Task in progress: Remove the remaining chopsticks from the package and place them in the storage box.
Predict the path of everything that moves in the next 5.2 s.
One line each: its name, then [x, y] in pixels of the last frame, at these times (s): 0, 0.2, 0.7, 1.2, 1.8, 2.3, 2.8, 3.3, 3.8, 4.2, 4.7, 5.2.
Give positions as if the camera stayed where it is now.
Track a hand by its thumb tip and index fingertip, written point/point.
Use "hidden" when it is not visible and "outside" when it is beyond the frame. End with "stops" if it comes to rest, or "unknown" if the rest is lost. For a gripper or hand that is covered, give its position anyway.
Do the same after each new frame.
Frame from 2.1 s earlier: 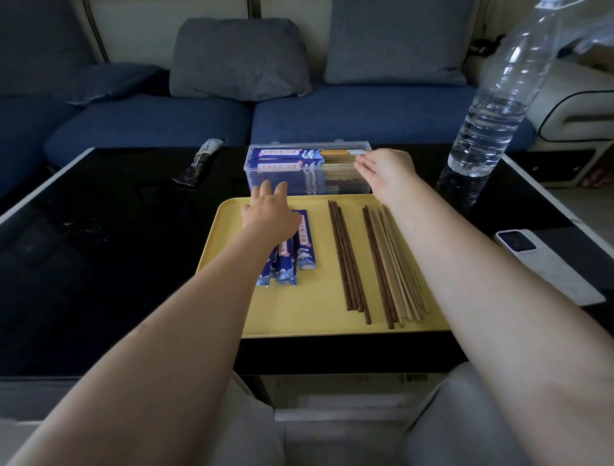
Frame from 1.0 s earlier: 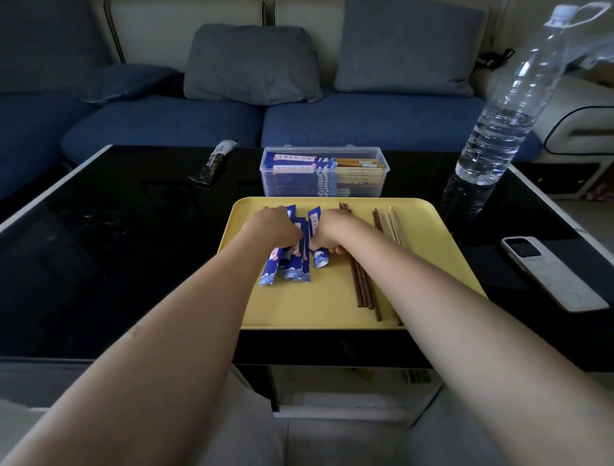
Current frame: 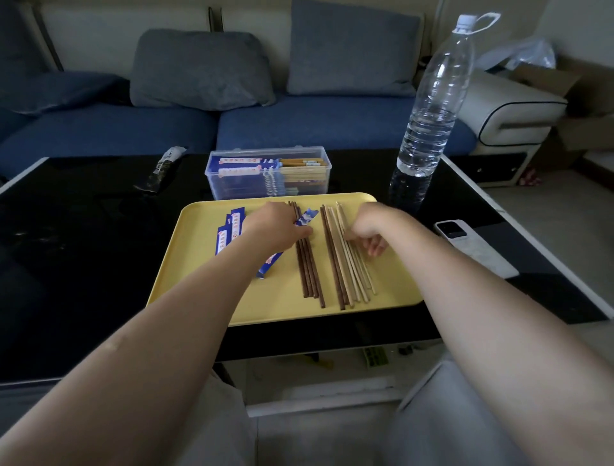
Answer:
blue paper chopstick sleeve: [286, 244] [288, 248] [279, 247] [273, 241] [276, 238] [281, 240] [281, 246] [279, 246] [287, 257] [285, 250] stops
light bamboo chopstick: [357, 248] [343, 251] [333, 231] [341, 143] [358, 172] [342, 181] [315, 210] [300, 217] [299, 229] [291, 229] [291, 228] [300, 224]
light bamboo chopstick: hidden hidden hidden [334, 251] [334, 251] [334, 251] [334, 251] [334, 251] [339, 254] [337, 230] [354, 145] [359, 170]
left hand: [310, 226]/[288, 233] [314, 227]/[290, 237] [301, 225]/[285, 228] [296, 227]/[288, 217] [303, 226]/[296, 214] [313, 220]/[305, 212] [310, 218]/[307, 225] [310, 214]/[309, 222] [312, 222]/[291, 227] [303, 215]/[283, 223] [299, 216]/[281, 225] [305, 221]/[296, 226]
right hand: [350, 235]/[362, 241] [333, 244]/[347, 248] [325, 221]/[326, 220] [335, 164]/[332, 164] [350, 171]/[344, 181] [334, 181]/[331, 188] [335, 183]/[330, 191] [317, 193]/[313, 199] [333, 244]/[339, 246] [337, 221]/[334, 218] [342, 162]/[340, 164] [357, 168]/[343, 180]

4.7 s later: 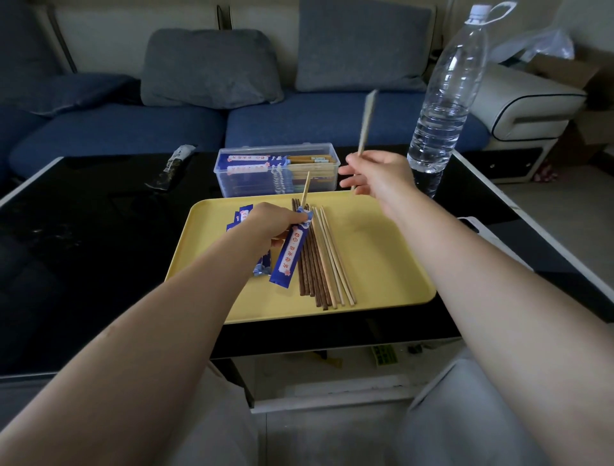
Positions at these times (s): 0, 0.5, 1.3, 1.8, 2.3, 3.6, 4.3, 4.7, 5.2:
blue paper chopstick sleeve: [292, 249] [289, 249] [291, 237] [283, 236] [256, 168] [263, 160] [256, 157] stops
light bamboo chopstick: [298, 225] [308, 221] [305, 208] [300, 213] [279, 166] [281, 159] hidden hidden hidden
light bamboo chopstick: [363, 141] [367, 166] [318, 192] [305, 211] [281, 162] [281, 159] hidden hidden hidden
blue paper chopstick sleeve: [228, 235] [228, 235] [228, 235] [228, 235] [228, 235] [228, 235] [228, 235] [229, 263] [245, 233]
tan wooden chopstick: hidden hidden hidden hidden hidden hidden hidden [325, 255] [328, 241]
left hand: [307, 213]/[288, 222] [313, 219]/[304, 224] [310, 204]/[313, 210] [302, 210]/[304, 222] [270, 162]/[276, 167] [263, 172]/[248, 151] [249, 170]/[244, 171] [250, 245]/[238, 225] [260, 209]/[258, 213]
right hand: [350, 159]/[348, 160] [366, 165]/[352, 176] [318, 184]/[312, 195] [353, 174]/[352, 171] [329, 137]/[328, 136] [305, 157]/[305, 159] [279, 171]/[283, 177] [331, 242]/[339, 244] [328, 236]/[336, 245]

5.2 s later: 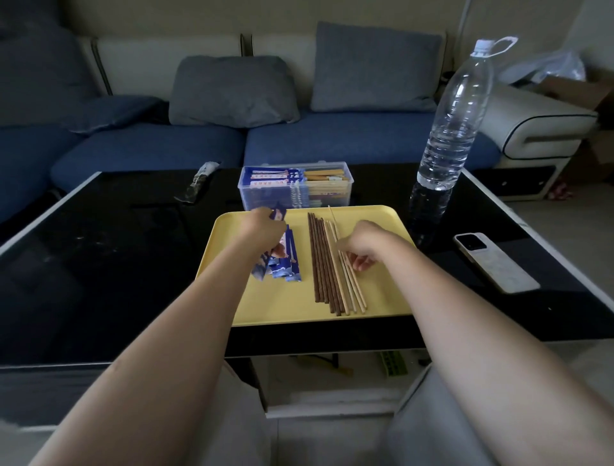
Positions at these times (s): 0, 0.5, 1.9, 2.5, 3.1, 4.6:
blue paper chopstick sleeve: [270, 242] [275, 263] [304, 232] [307, 221] [292, 241] [302, 250]
tan wooden chopstick: [342, 253] [338, 220] [356, 209] [363, 202] [368, 180] [308, 210]
left hand: [280, 222]/[278, 226] [296, 240]/[302, 247] [288, 201]/[294, 213] [287, 202]/[275, 187] [311, 238]/[307, 225] [318, 219]/[310, 218]
right hand: [342, 248]/[349, 256] [336, 215]/[328, 207] [328, 205]/[326, 208] [341, 217]/[342, 203] [361, 178]/[346, 187] [334, 186]/[323, 219]

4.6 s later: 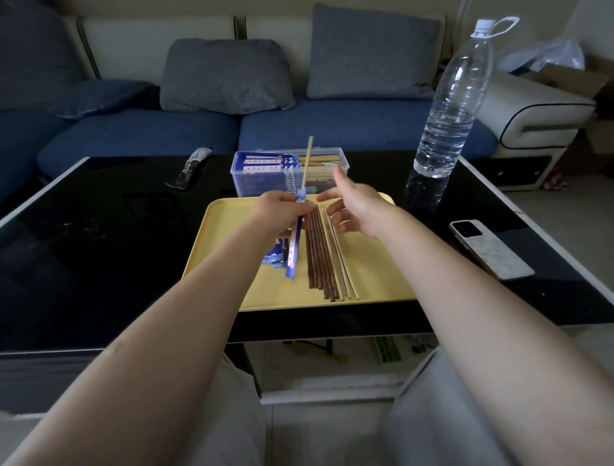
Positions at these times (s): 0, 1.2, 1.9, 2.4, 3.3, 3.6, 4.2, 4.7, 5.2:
blue paper chopstick sleeve: [296, 235] [282, 248] [282, 248] [287, 252] [266, 225] [257, 170] [271, 161] stops
tan wooden chopstick: [302, 195] [293, 219] [307, 224] [306, 230] [292, 211] [292, 167] [299, 156] [296, 157] hidden
tan wooden chopstick: [334, 254] [336, 212] [364, 176] [344, 195] [295, 210] [295, 167] [300, 156] [297, 158] hidden
left hand: [312, 204]/[304, 204] [297, 220]/[299, 224] [300, 222]/[304, 233] [310, 223]/[309, 235] [292, 201]/[295, 216] [276, 150]/[273, 146] [279, 182]/[268, 157] [279, 183]/[267, 158] [281, 238]/[270, 234]
right hand: [329, 170]/[317, 205] [337, 196]/[326, 192] [365, 172]/[352, 180] [338, 191]/[389, 155] [339, 182]/[334, 180] [341, 156]/[339, 157] [340, 154]/[344, 150] [335, 150]/[335, 144] [296, 218]/[309, 222]

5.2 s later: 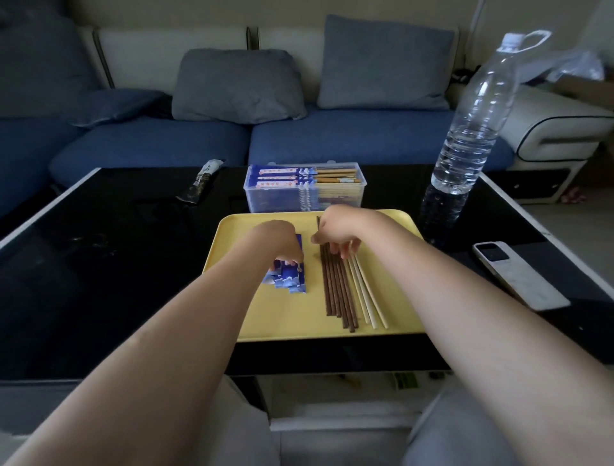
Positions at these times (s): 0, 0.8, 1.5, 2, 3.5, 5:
blue paper chopstick sleeve: [289, 266] [314, 218] [328, 223] [313, 250] [312, 288] [312, 288]
blue paper chopstick sleeve: [272, 272] [272, 272] [272, 272] [272, 272] [316, 239] [304, 264]
light bamboo chopstick: [368, 282] [368, 282] [368, 282] [368, 282] [368, 282] [376, 179]
left hand: [296, 259]/[285, 255] [303, 230]/[303, 227] [325, 227]/[322, 232] [305, 268]/[323, 241] [334, 240]/[326, 232] [327, 259]/[319, 253]
right hand: [313, 238]/[326, 242] [345, 214]/[341, 228] [351, 219]/[348, 221] [348, 240]/[347, 247] [351, 223]/[347, 235] [369, 190]/[365, 194]

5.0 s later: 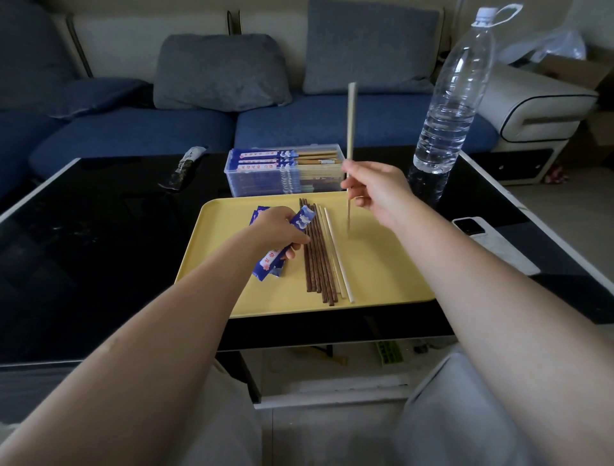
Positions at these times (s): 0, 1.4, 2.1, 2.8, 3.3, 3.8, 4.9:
light bamboo chopstick: [350, 156] [315, 207] [293, 235] [293, 239] [290, 220] [290, 217] [308, 212]
light bamboo chopstick: [331, 254] [331, 254] [331, 254] [334, 249] [330, 218] [338, 162] [368, 177]
left hand: [306, 237]/[299, 232] [313, 206]/[311, 225] [305, 219]/[294, 230] [311, 226]/[293, 233] [296, 211]/[292, 222] [295, 207]/[297, 215] [299, 208]/[302, 219]
right hand: [344, 167]/[342, 172] [329, 179]/[324, 195] [329, 239]/[330, 240] [331, 241]/[336, 237] [331, 210]/[329, 213] [332, 171]/[335, 165] [376, 170]/[362, 175]

